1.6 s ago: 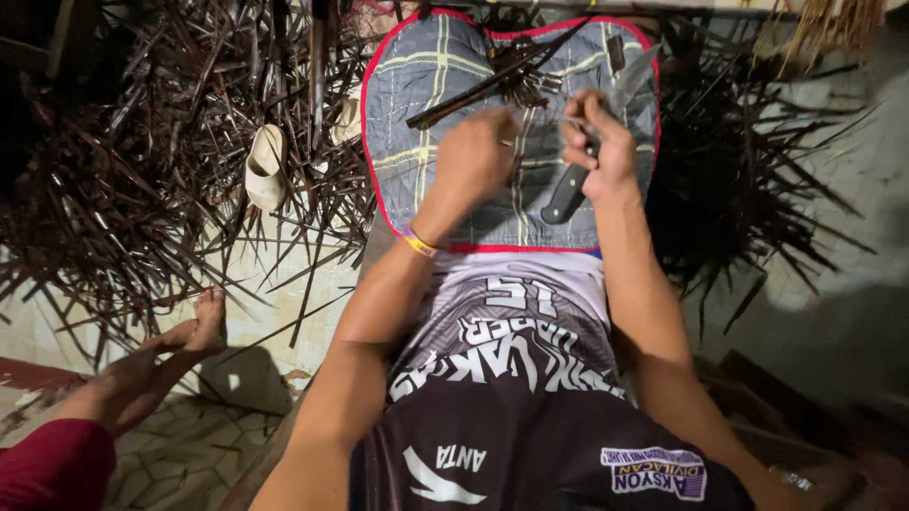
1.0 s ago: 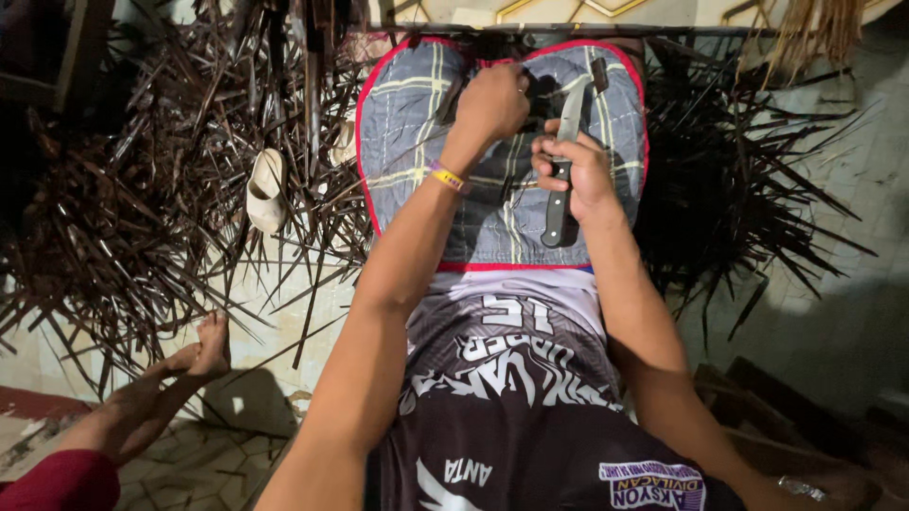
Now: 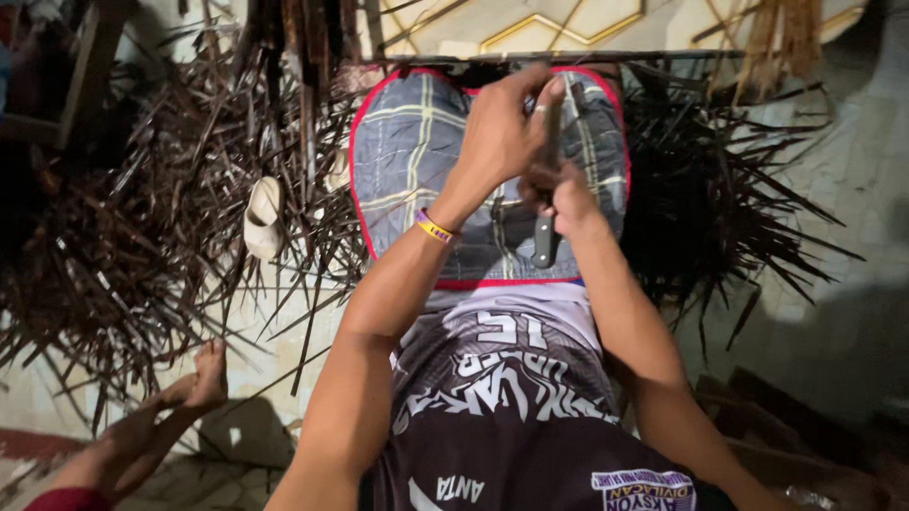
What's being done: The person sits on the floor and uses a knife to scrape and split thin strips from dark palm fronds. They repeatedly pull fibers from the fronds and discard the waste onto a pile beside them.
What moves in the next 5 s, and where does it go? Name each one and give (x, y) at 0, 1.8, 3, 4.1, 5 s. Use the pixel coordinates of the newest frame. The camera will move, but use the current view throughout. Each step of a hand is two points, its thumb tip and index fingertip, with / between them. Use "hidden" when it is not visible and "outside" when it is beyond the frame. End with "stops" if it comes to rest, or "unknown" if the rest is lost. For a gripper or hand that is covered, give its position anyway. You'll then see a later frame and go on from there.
black-handled knife: (548, 177) (614, 173) (598, 175) (570, 172) (565, 172)
bunch of thin dark frond strips: hidden hidden (547, 97) (358, 185) hidden
left hand: (564, 83)/(538, 107) (704, 28)/(695, 40) (555, 92)/(549, 81) (345, 130)/(342, 130) (371, 69)/(365, 59)
right hand: (527, 167)/(532, 177) (654, 153)/(609, 157) (631, 139)/(583, 154) (582, 129)/(542, 138) (569, 128)/(536, 140)

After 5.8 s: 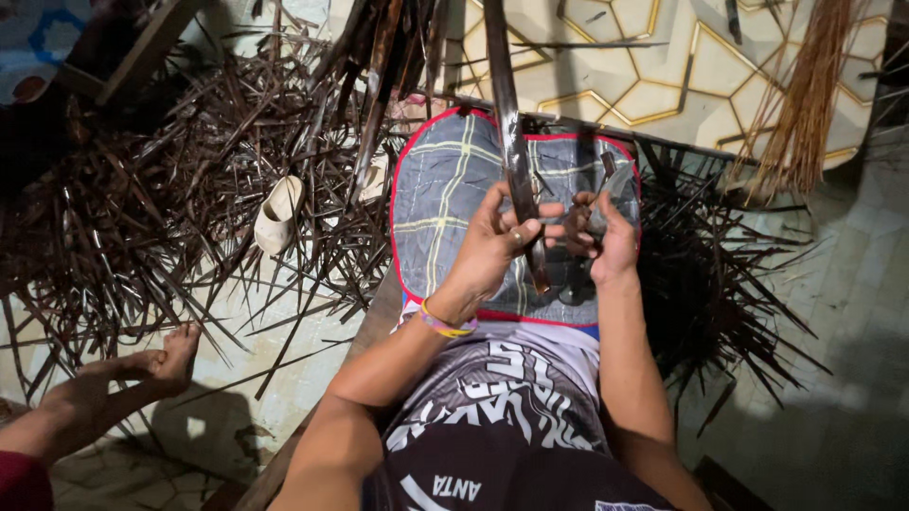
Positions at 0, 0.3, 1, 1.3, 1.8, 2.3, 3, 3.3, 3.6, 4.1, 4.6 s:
black-handled knife: (594, 224) (596, 233) (585, 229) (576, 228) (579, 255) (565, 252) (558, 249) (551, 245) (555, 236) (560, 243) (576, 232)
long dark palm frond: (508, 128) (504, 120) (535, 138) (537, 135) (580, 150) (621, 170) (631, 150) (623, 166) (618, 172) (628, 183) (598, 184)
left hand: (539, 224)/(528, 193) (505, 199)/(507, 185) (510, 186)/(507, 192) (509, 181)/(508, 189) (531, 198)/(531, 209) (548, 217)/(537, 228) (535, 214)/(530, 224) (522, 219)/(521, 234) (501, 214)/(499, 234) (517, 175)/(510, 174) (491, 213)/(491, 218)
right hand: (608, 194)/(578, 198) (602, 200)/(563, 197) (602, 197)/(542, 194) (603, 191)/(550, 200) (569, 225)/(551, 228) (562, 233)/(551, 244) (555, 232)/(541, 227) (549, 229)/(542, 195) (554, 225)/(549, 191) (549, 222)/(554, 182) (577, 210)/(581, 178)

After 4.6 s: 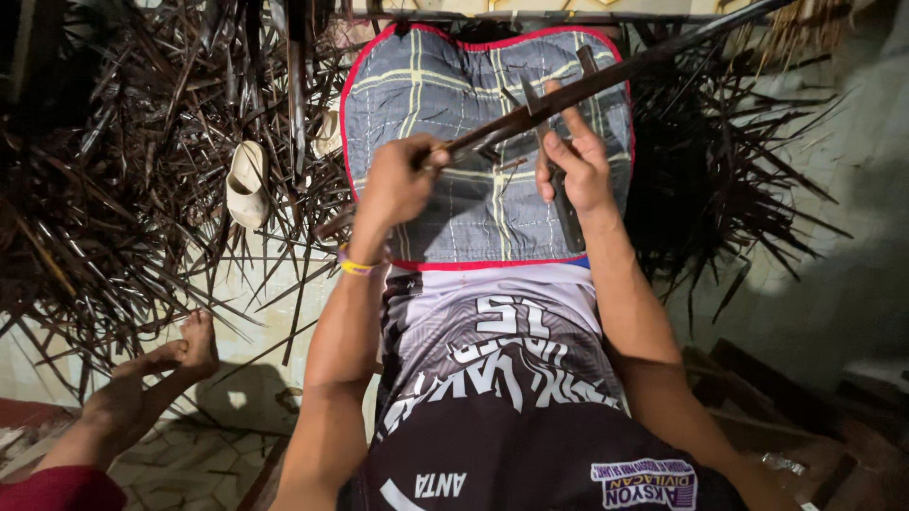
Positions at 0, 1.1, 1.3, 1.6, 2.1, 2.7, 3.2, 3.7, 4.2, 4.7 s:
black-handled knife: (551, 159) (578, 138) (586, 138) (586, 139) (554, 147) (582, 132) (582, 128) (602, 130) (553, 146) (570, 146)
long dark palm frond: (568, 97) (467, 125) (430, 126) (318, 123) (448, 70) (500, 137) (498, 102) (349, 95) (480, 139) (499, 130)
left hand: (447, 157)/(450, 162) (371, 166)/(384, 168) (333, 169)/(345, 164) (302, 150)/(307, 140) (499, 76)/(460, 39) (489, 161)/(513, 131) (479, 123)/(482, 108) (363, 104)/(367, 89) (511, 131)/(511, 116) (450, 158)/(441, 125)
right hand: (548, 132)/(549, 91) (582, 114)/(598, 74) (592, 113)/(599, 96) (599, 106)/(596, 85) (551, 115)/(542, 94) (592, 96)/(580, 86) (594, 94)/(580, 88) (620, 93)/(608, 79) (554, 126)/(543, 111) (576, 111)/(571, 93)

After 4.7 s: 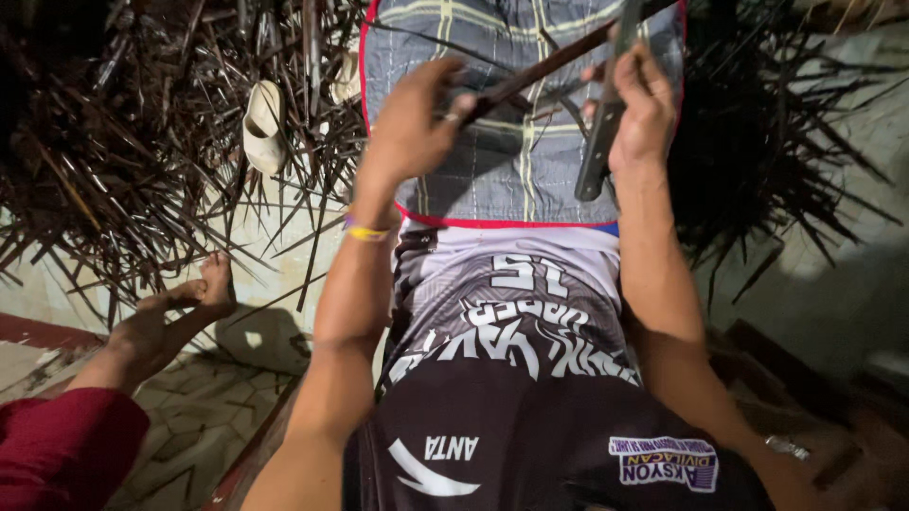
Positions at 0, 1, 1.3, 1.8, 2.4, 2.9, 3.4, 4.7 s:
black-handled knife: (609, 97) (572, 118) (571, 125) (570, 130) (561, 129) (554, 127) (582, 99) (566, 121)
long dark palm frond: (533, 74) outside (613, 6) (623, 4) (602, 9) (599, 19) (567, 38) (590, 40)
left hand: (475, 104)/(468, 65) (513, 69)/(509, 87) (537, 74)/(526, 93) (544, 89)/(535, 102) (524, 87)/(521, 104) (508, 100)/(507, 127) (449, 108)/(455, 116) (576, 78)/(545, 80)
right hand: (622, 56)/(617, 34) (568, 87)/(551, 76) (564, 100)/(549, 93) (566, 105)/(538, 88) (554, 116)/(528, 73) (546, 118)/(540, 52) (576, 79)/(580, 18) (566, 86)/(559, 49)

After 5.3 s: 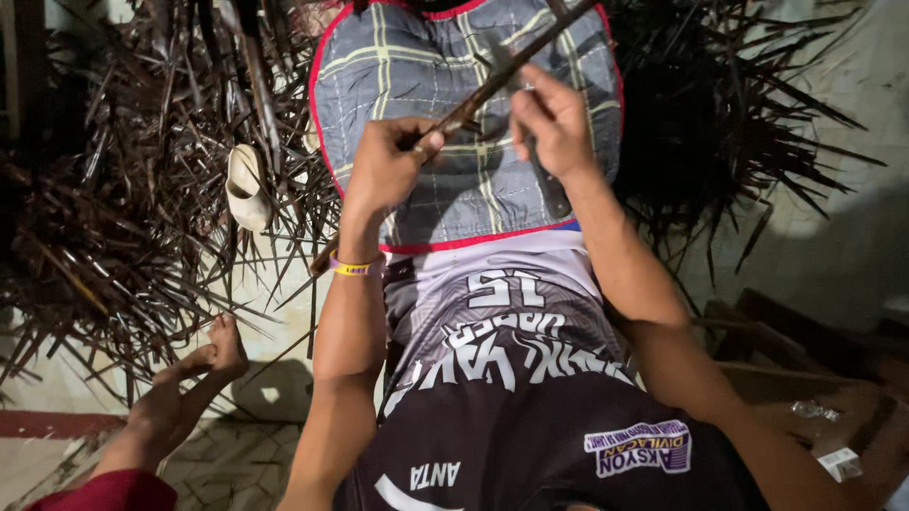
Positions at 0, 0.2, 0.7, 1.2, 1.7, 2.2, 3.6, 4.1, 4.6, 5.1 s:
black-handled knife: (528, 128) (538, 111) (515, 127) (518, 129) (558, 105) (552, 98) (568, 128) (535, 137) (531, 128) (518, 166)
long dark palm frond: (483, 95) (463, 102) (476, 75) (464, 105) (396, 127) (285, 130) (446, 118) (555, 74) (478, 39) (572, 43)
left hand: (440, 137)/(438, 156) (401, 151)/(400, 166) (470, 88)/(456, 70) (441, 119)/(445, 136) (336, 158)/(344, 168) (293, 107)/(284, 104) (346, 170)/(358, 166) (458, 117)/(465, 122) (432, 100)/(442, 99) (476, 109)/(468, 130)
right hand: (510, 99)/(504, 72) (532, 83)/(536, 38) (505, 100)/(504, 51) (511, 103)/(513, 51) (559, 71)/(562, 33) (558, 69)/(568, 41) (580, 53)/(568, 56) (515, 102)/(500, 77) (543, 79)/(514, 101) (500, 131)/(497, 154)

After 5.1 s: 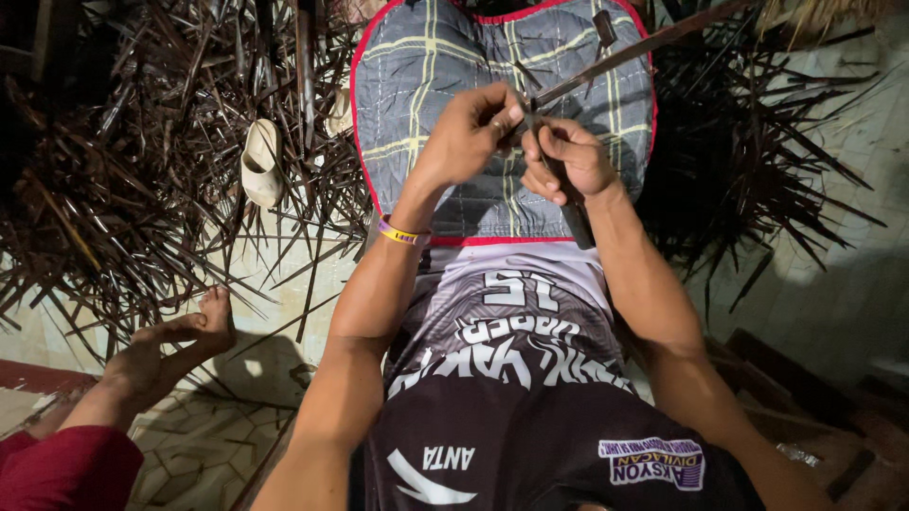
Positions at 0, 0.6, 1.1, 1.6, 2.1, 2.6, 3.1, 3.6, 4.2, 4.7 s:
black-handled knife: (552, 170) (549, 173) (544, 166) (544, 166) (552, 168) (573, 150) (551, 150) (576, 144) (554, 152) (576, 147)
long dark palm frond: (625, 57) (609, 55) (602, 48) (571, 57) (567, 83) (576, 80) (574, 74) (523, 98) (528, 88) (528, 101)
left hand: (520, 109)/(509, 129) (512, 122)/(510, 137) (498, 116)/(501, 131) (496, 114)/(505, 119) (494, 130)/(501, 141) (463, 151)/(461, 170) (523, 97)/(516, 93) (475, 128)/(476, 143) (526, 95)/(527, 80) (496, 115)/(504, 111)
right hand: (540, 133)/(533, 156) (542, 150)/(537, 172) (531, 140)/(522, 100) (534, 141)/(525, 100) (541, 133)/(526, 87) (568, 118)/(559, 71) (541, 118)/(538, 71) (568, 111)/(573, 62) (544, 121)/(550, 77) (574, 111)/(583, 74)

